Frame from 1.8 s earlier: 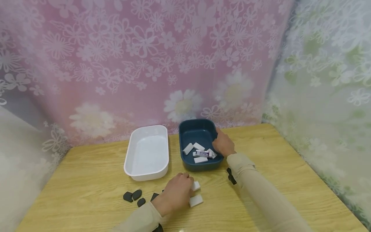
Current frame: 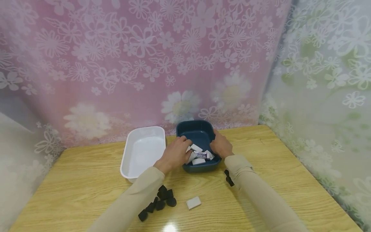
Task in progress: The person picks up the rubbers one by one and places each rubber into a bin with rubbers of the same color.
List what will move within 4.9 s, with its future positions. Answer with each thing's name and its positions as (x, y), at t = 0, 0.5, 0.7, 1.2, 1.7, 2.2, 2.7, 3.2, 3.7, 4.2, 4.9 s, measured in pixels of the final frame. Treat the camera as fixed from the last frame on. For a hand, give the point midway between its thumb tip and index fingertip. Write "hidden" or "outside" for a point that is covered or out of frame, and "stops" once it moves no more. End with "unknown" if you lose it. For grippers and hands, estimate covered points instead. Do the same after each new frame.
white rectangular rubber: (194, 202) (194, 202) (194, 202) (195, 201) (197, 202) (197, 202) (196, 198) (195, 174) (192, 154) (196, 143) (197, 139)
left hand: (196, 148) (199, 160) (199, 172) (200, 200) (199, 202) (197, 201) (196, 197) (197, 174) (196, 155) (199, 144) (200, 141)

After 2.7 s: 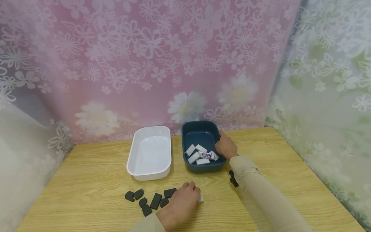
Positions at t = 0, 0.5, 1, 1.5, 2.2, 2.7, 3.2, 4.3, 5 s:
white rectangular rubber: (201, 198) (199, 173) (197, 153) (201, 144) (202, 140) (203, 149) stops
left hand: (201, 196) (202, 173) (201, 155) (204, 144) (205, 141) (206, 140) (203, 141) (178, 138) (143, 142)
right hand: (223, 135) (224, 135) (223, 136) (223, 136) (223, 136) (224, 136) (224, 136) (217, 129) (189, 133)

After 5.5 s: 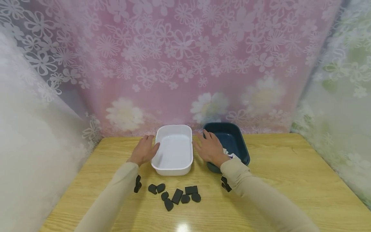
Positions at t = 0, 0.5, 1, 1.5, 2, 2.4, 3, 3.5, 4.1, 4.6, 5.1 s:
black rectangular rubber: (191, 189) (191, 189) (191, 189) (191, 189) (190, 189) (188, 189) (190, 175) (185, 145) (179, 143) (178, 144) (178, 155)
right hand: (199, 137) (197, 138) (192, 153) (195, 186) (195, 190) (194, 190) (192, 177) (188, 148) (182, 144) (181, 145) (185, 145)

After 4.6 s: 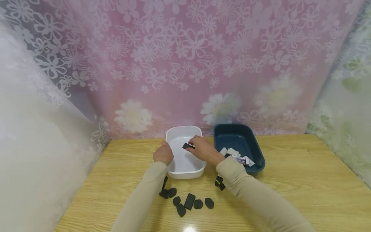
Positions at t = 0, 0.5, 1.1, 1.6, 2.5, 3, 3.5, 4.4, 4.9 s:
black rectangular rubber: (188, 146) (188, 157) stops
black oval rubber: (209, 203) (209, 203) (209, 203) (210, 204) (209, 200) (202, 168) (197, 148) (195, 147) (191, 167)
right hand: (191, 147) (196, 148) (202, 176) (211, 206) (210, 201) (204, 169) (199, 149) (196, 148) (199, 143)

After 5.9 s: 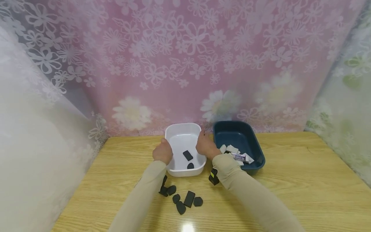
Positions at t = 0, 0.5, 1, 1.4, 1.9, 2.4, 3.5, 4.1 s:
black angular rubber: (165, 192) (165, 192) (165, 192) (165, 192) (165, 192) (164, 190) (170, 149) (176, 146)
left hand: (170, 146) (170, 147) (166, 145) (160, 172) (169, 188) (169, 190) (174, 151) (180, 147)

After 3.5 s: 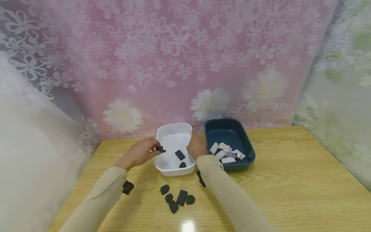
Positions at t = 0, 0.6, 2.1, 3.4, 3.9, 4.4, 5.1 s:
black angular rubber: (161, 150) (167, 146) (168, 157) stops
black rounded rubber: (165, 189) (165, 189) (165, 189) (164, 189) (161, 186) (160, 166) (168, 150)
left hand: (165, 152) (171, 147) (164, 165) (171, 191) (168, 188) (168, 169) (176, 153)

